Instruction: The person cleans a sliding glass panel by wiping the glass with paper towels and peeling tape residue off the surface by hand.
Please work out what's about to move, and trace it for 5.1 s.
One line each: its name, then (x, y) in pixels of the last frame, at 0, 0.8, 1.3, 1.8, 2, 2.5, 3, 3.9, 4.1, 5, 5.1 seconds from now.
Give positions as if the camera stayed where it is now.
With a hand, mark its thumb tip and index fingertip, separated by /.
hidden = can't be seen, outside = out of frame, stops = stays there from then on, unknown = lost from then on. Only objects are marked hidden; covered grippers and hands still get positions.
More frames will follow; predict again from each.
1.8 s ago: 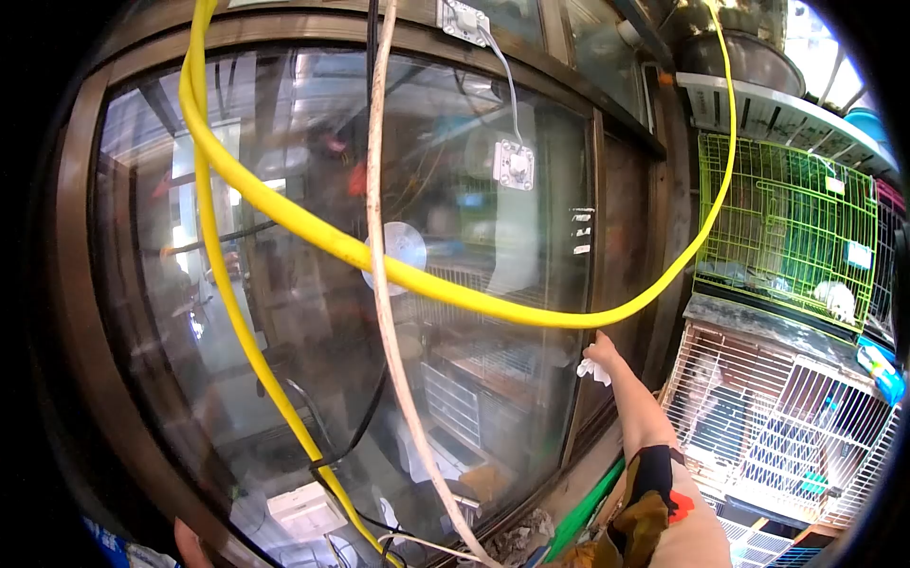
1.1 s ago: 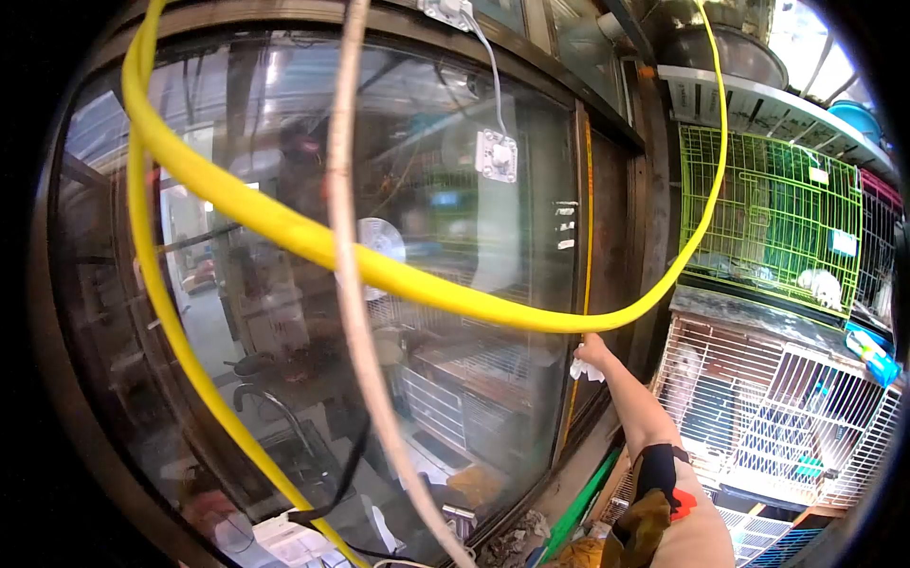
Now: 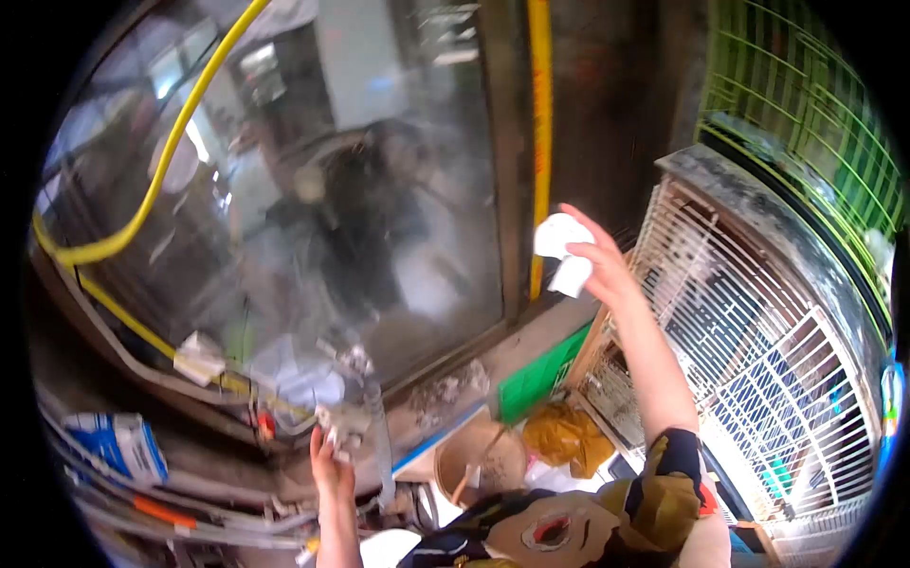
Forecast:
white paper towel: (564, 248) (545, 423) (575, 375) (509, 418) (449, 459) (421, 477) (445, 397) (446, 385) (453, 365) (470, 268) (481, 264)
crumpled dirty paper towel: (338, 427) (494, 410) (552, 351) (556, 283) (556, 246) (552, 131) (548, 115) (597, 86) (581, 45) outside outside
sliding glass panel with yellow tape: (532, 142) (532, 142) (532, 142) (532, 142) (532, 142) (526, 112) (523, 101) (542, 88) (543, 71) stops
left hand: (330, 440)/(323, 425) (486, 416)/(480, 384) (573, 373)/(522, 350) (517, 423)/(487, 385) (460, 466)/(434, 436) (434, 481)/(403, 461) (454, 402)/(430, 381) (452, 393)/(436, 372) (459, 375)/(444, 349) (480, 280)/(461, 251) (489, 274)/(470, 245)
right hand: (568, 250)/(560, 211) (527, 418)/(524, 402) (559, 354)/(548, 344) (562, 276)/(547, 265) (560, 238)/(548, 227) (537, 136)/(556, 121) (531, 124)/(551, 110) (600, 79)/(616, 64) (584, 44)/(600, 31) outside outside

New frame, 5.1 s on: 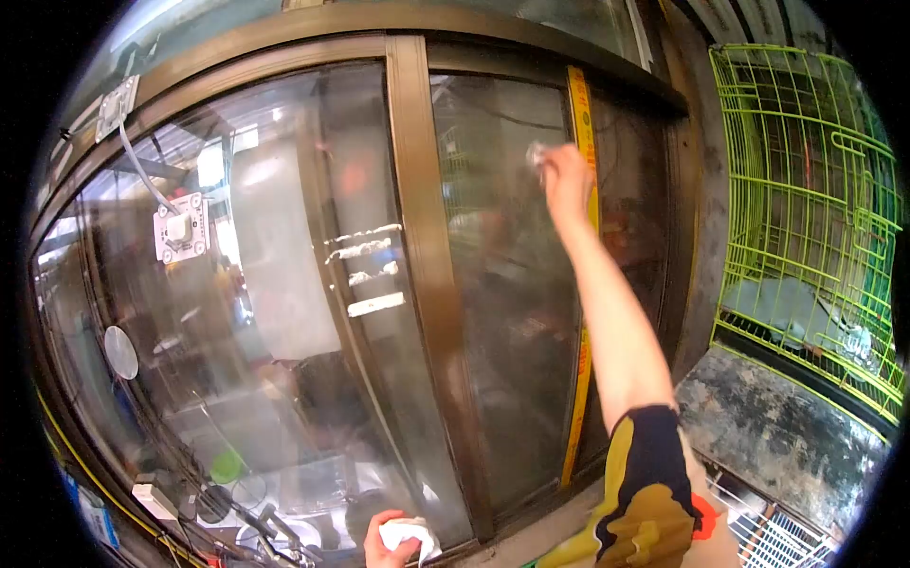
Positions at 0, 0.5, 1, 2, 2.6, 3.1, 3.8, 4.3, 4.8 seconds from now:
white paper towel: (409, 537) (413, 549) (424, 534) (503, 438) (501, 439) (499, 442) (499, 442) (499, 442) (509, 471)
crumpled dirty paper towel: (537, 156) (533, 131) (537, 137) (538, 141) (471, 115) (556, 119) (552, 119) (551, 107) (546, 111)
left hand: (416, 547)/(400, 515) (421, 556)/(404, 525) (430, 545)/(419, 515) (492, 428)/(499, 419) (491, 430)/(494, 425) (490, 432)/(498, 423) (491, 434)/(496, 427) (491, 434)/(502, 422) (501, 470)/(520, 444)
right hand: (546, 164)/(545, 158) (542, 134)/(538, 128) (544, 140)/(540, 134) (545, 142)/(547, 136) (496, 116)/(496, 120) (557, 124)/(559, 117) (557, 130)/(556, 122) (557, 115)/(554, 116) (551, 122)/(547, 118)

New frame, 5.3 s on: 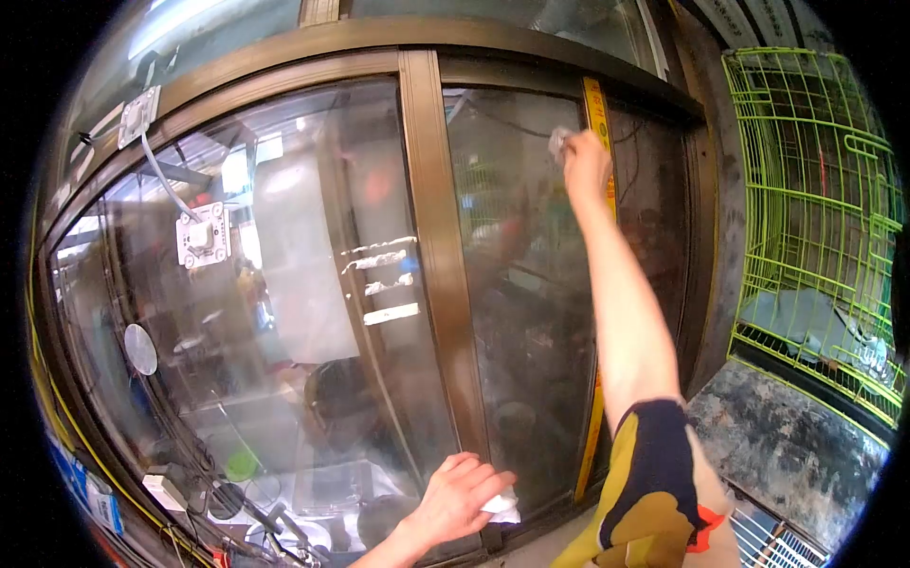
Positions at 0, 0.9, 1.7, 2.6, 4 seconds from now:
white paper towel: (500, 507) (454, 524) (439, 535) (433, 536) (423, 554)
crumpled dirty paper towel: (560, 143) (546, 158) (557, 269) (571, 229) hidden
left hand: (494, 507)/(512, 479) (447, 519)/(445, 498) (432, 528)/(429, 509) (427, 530)/(420, 512) (416, 548)/(403, 529)
right hand: (569, 149)/(567, 143) (558, 154)/(555, 149) (567, 262)/(566, 259) (577, 230)/(576, 225) (493, 276)/(496, 269)

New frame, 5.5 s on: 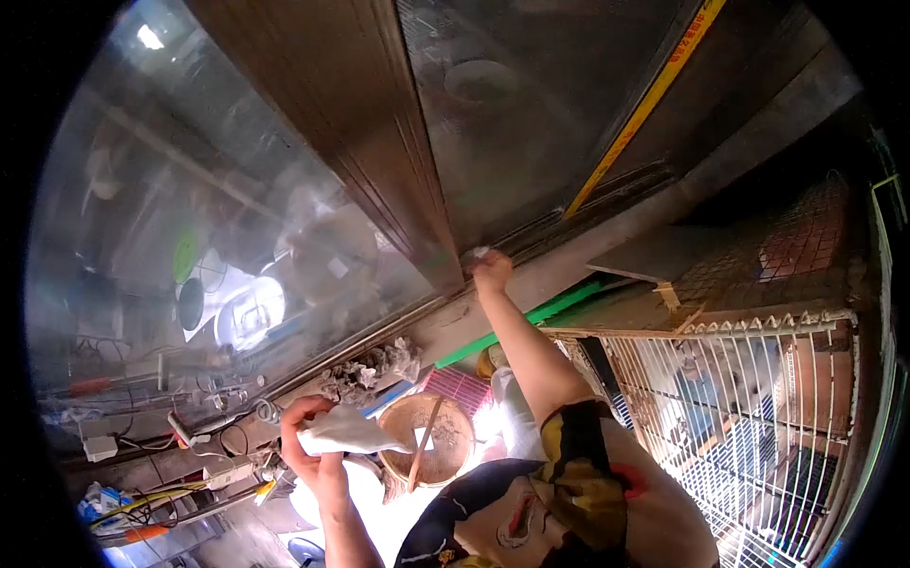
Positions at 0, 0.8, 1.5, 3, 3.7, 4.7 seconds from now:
white paper towel: (348, 432) (357, 424) (350, 469) (338, 519) (350, 515) (314, 555)
crumpled dirty paper towel: (475, 258) (543, 221) (542, 216) hidden hidden hidden
left hand: (340, 428)/(317, 405) (347, 418)/(327, 396) (339, 466)/(311, 441) (322, 519)/(286, 487) (333, 509)/(298, 483) (297, 556)/(256, 530)
right hand: (481, 256)/(482, 265) (539, 221)/(540, 222) (536, 219)/(542, 220) unknown

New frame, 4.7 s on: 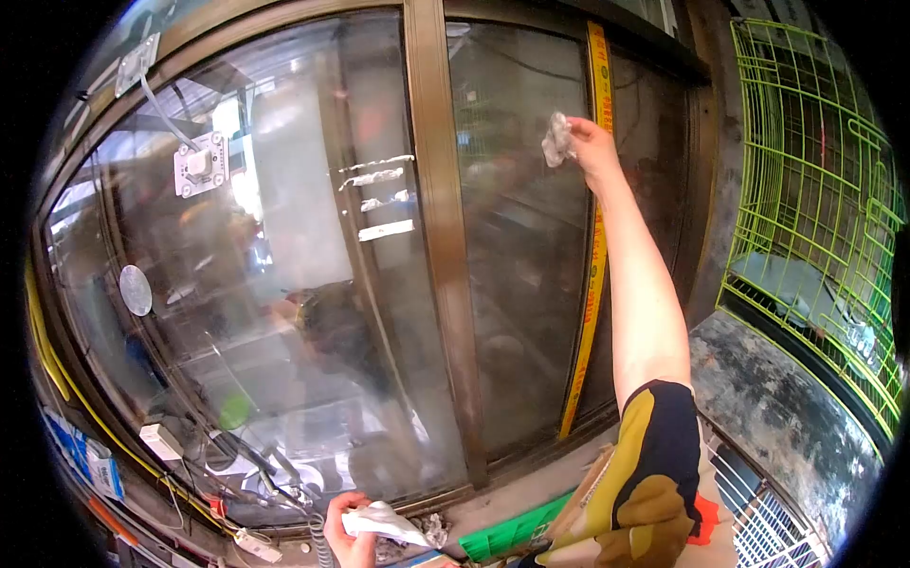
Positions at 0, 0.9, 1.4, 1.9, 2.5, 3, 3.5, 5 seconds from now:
white paper towel: (382, 523) (406, 479) (433, 454) (428, 453) (440, 442) (439, 440) (430, 443) (407, 499)
crumpled dirty paper towel: (556, 139) (560, 73) (569, 76) (549, 96) (570, 76) (580, 129) (556, 52) (486, 345)
left hand: (369, 522)/(358, 495) (395, 475)/(384, 455) (427, 448)/(416, 429) (423, 446)/(413, 428) (435, 434)/(425, 418) (434, 434)/(423, 417) (422, 436)/(413, 421) (404, 495)/(392, 476)
right hand: (565, 130)/(561, 118) (565, 74)/(561, 72) (577, 77)/(574, 75) (553, 95)/(554, 91) (571, 73)/(575, 71) (582, 126)/(582, 128) (553, 54)/(555, 52) (488, 348)/(489, 344)

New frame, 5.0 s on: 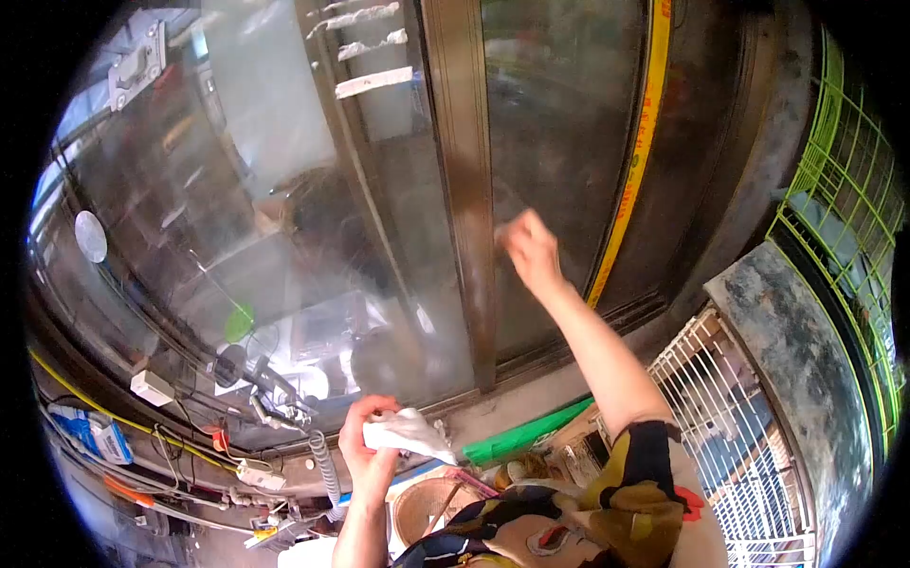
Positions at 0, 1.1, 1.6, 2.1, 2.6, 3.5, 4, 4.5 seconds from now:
white paper towel: (407, 433) (341, 560) outside outside outside (315, 534) (387, 541) (402, 538)
crumpled dirty paper towel: (503, 234) (412, 463) (340, 530) (407, 491) (362, 453) (331, 475) hidden hidden
left hand: (402, 428)/(389, 404) (332, 562)/(308, 542) outside outside outside (292, 535)/(302, 527) (378, 542)/(384, 529) (378, 525)/(386, 521)
right hand: (507, 238)/(508, 234) (418, 456)/(413, 453) (338, 529)/(324, 523) (407, 483)/(404, 483) (364, 458)/(367, 441) (352, 510)/(352, 509) (362, 518)/(342, 507) (408, 535)/(403, 529)

